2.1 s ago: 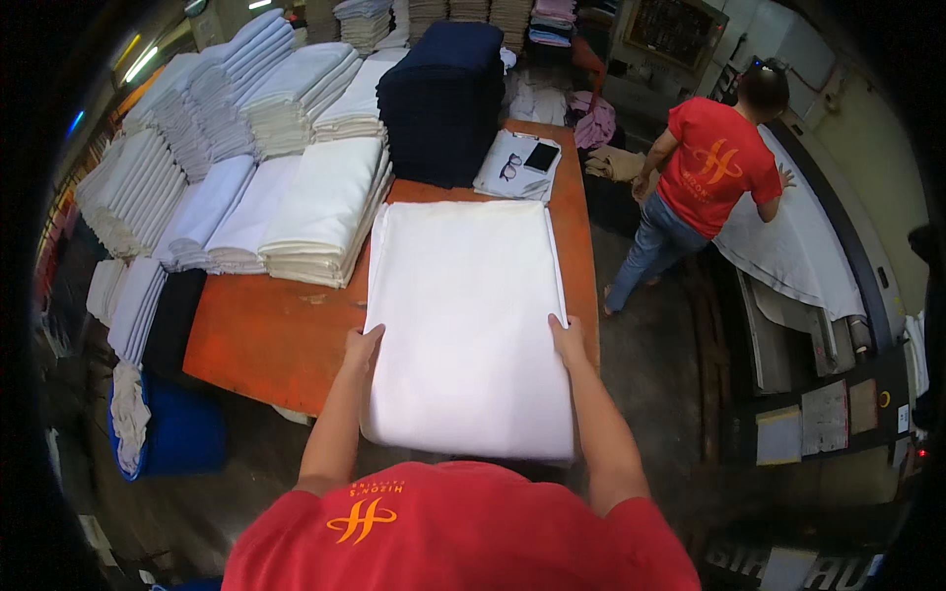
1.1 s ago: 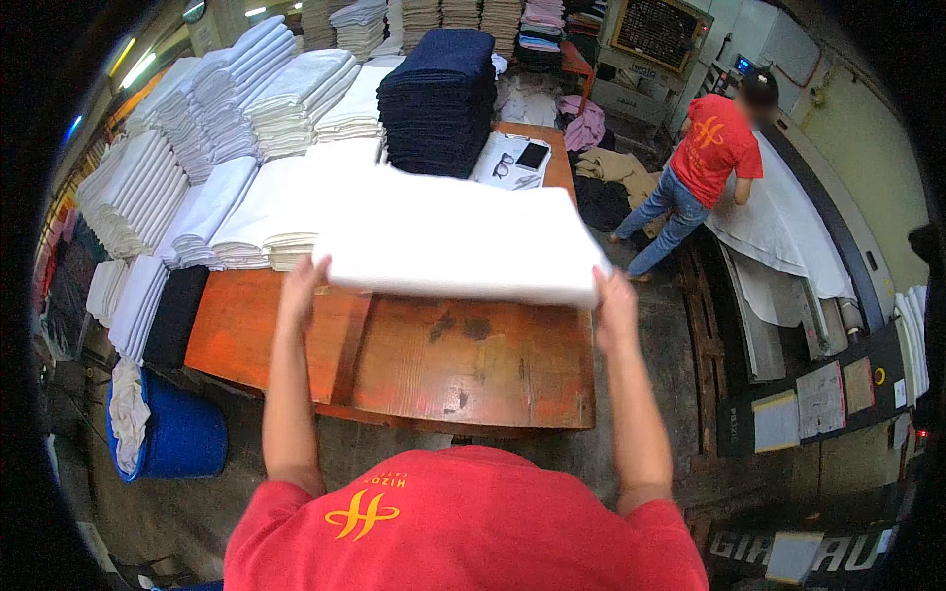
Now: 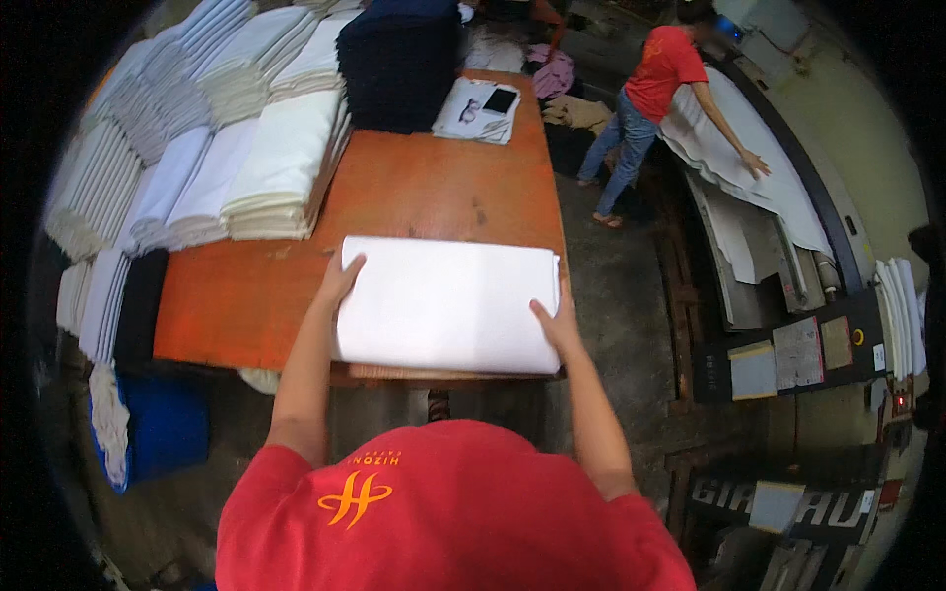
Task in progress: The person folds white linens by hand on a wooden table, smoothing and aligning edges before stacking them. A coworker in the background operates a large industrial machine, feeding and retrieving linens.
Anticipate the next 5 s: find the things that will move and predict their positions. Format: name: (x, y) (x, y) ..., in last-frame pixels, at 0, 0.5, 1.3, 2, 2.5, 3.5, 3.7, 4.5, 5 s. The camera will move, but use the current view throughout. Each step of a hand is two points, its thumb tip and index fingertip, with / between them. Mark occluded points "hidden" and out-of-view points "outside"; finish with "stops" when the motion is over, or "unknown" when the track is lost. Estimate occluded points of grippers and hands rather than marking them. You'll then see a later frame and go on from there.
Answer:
white linen cloth: (448, 304) (450, 309) (705, 391) (867, 471) hidden hidden hidden hidden hidden
left hand: (359, 253)/(350, 241) (368, 258)/(361, 260) (712, 345)/(706, 314) (819, 471)/(845, 477) (828, 354)/(845, 329) (765, 311)/(760, 294) (757, 307)/(747, 292) (687, 293)/(674, 282) (671, 275)/(658, 271)
right hand: (532, 301)/(564, 276) (525, 323)/(538, 319) (699, 434)/(712, 424) (845, 475)/(850, 468) unknown

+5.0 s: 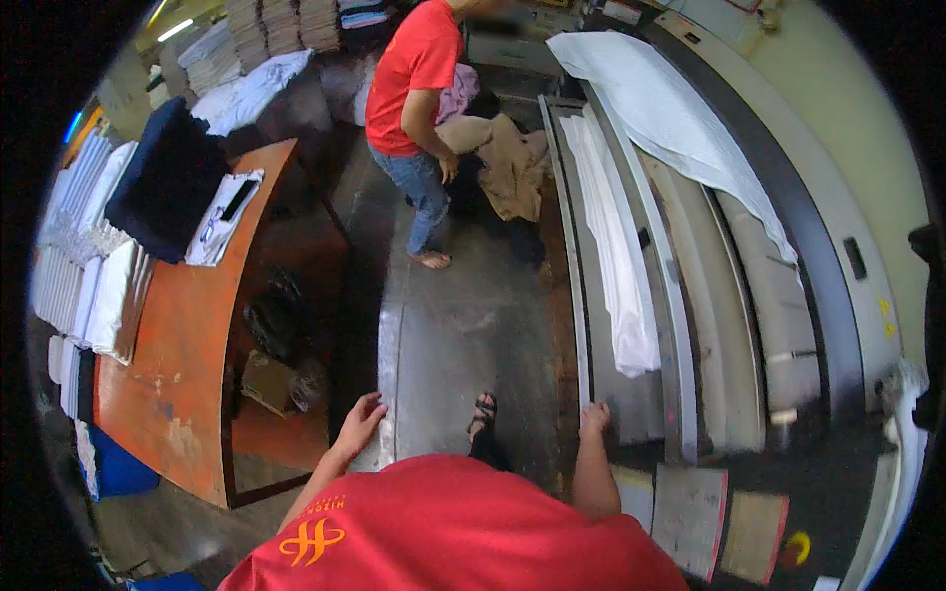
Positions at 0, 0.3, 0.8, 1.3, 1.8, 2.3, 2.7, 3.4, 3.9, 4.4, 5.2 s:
large white linen sheet: (613, 244) (613, 244) (608, 232) (593, 222) (503, 252) (481, 274) (484, 365) (463, 351) (483, 301) (499, 305) (402, 347)
left hand: (385, 407)/(380, 395) (417, 363)/(411, 355) (442, 364)/(435, 365) (432, 357)/(431, 353) (410, 359)/(422, 373) (419, 312)/(448, 328) (404, 380)/(419, 380) (317, 371)/(330, 363) (292, 340)/(306, 335) (335, 364)/(347, 362) (346, 458)/(376, 483)
right hand: (596, 399)/(594, 400) (599, 396)/(594, 397) (622, 360)/(615, 362) (551, 332)/(557, 332) (425, 354)/(437, 348) (383, 423)/(394, 419) (468, 524)/(474, 513) (426, 485)/(426, 485) (406, 473)/(407, 468) (405, 477)/(406, 474) (367, 445)/(387, 426)

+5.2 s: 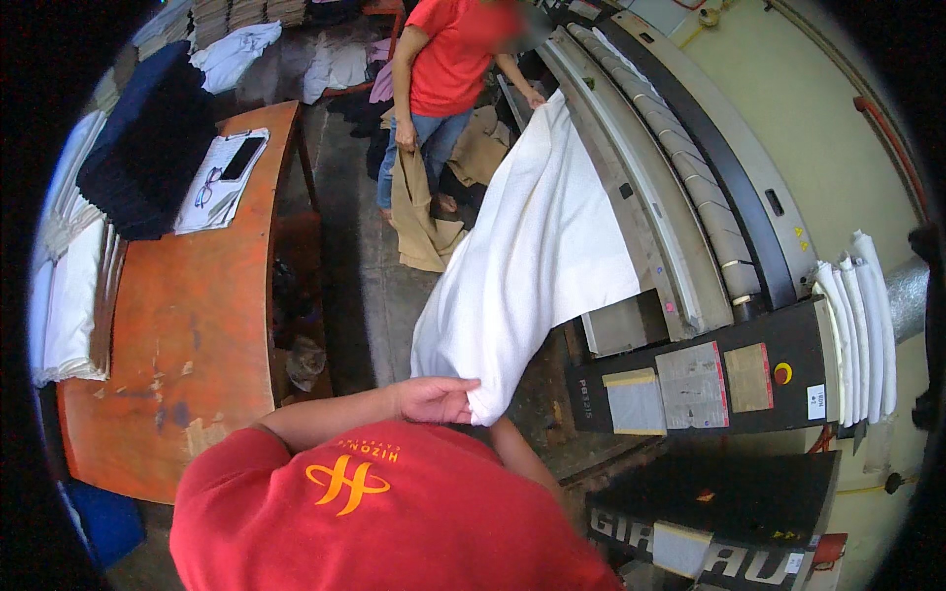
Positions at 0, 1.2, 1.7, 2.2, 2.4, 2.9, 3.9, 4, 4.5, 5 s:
large white linen sheet: (517, 259) (453, 292) (430, 303) (370, 329) (365, 319) (384, 352) (457, 432) (457, 446) (428, 472) (464, 465)
left hand: (469, 372)/(494, 392) (238, 326)/(253, 307) (211, 345)/(222, 333) (150, 309)/(164, 292) (149, 325)/(164, 311) (200, 384)/(209, 373) (421, 562)/(435, 550) (442, 586)/(454, 576) (324, 495)/(346, 478) outside
right hand: (450, 374)/(455, 357) (508, 445)/(501, 441) (489, 459)/(485, 453) (408, 467)/(408, 459) (412, 478)/(411, 471) (475, 508)/(474, 503) (429, 551)/(449, 522) (421, 548)/(430, 526) (426, 559)/(423, 537) (559, 559)/(558, 549)

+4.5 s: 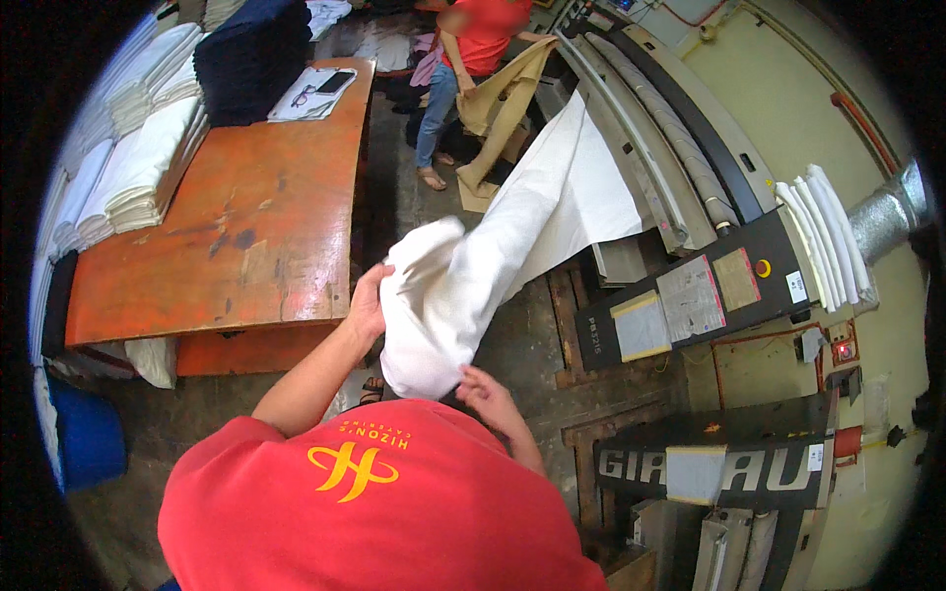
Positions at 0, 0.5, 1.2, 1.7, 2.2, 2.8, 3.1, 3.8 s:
large white linen sheet: (495, 251) (512, 287) (589, 333) (555, 309) (672, 320) (550, 333) (527, 353) (544, 361)
left hand: (395, 274)/(417, 265) (494, 437)/(525, 424) (484, 415)/(494, 403) (479, 398)/(470, 419) (483, 347)/(519, 356) (360, 370)/(371, 372) (319, 385)/(326, 385) (311, 402)/(316, 402)
right hand: (469, 381)/(466, 364) (590, 421)/(587, 417) (713, 486)/(709, 485) (642, 427)/(636, 419) unknown

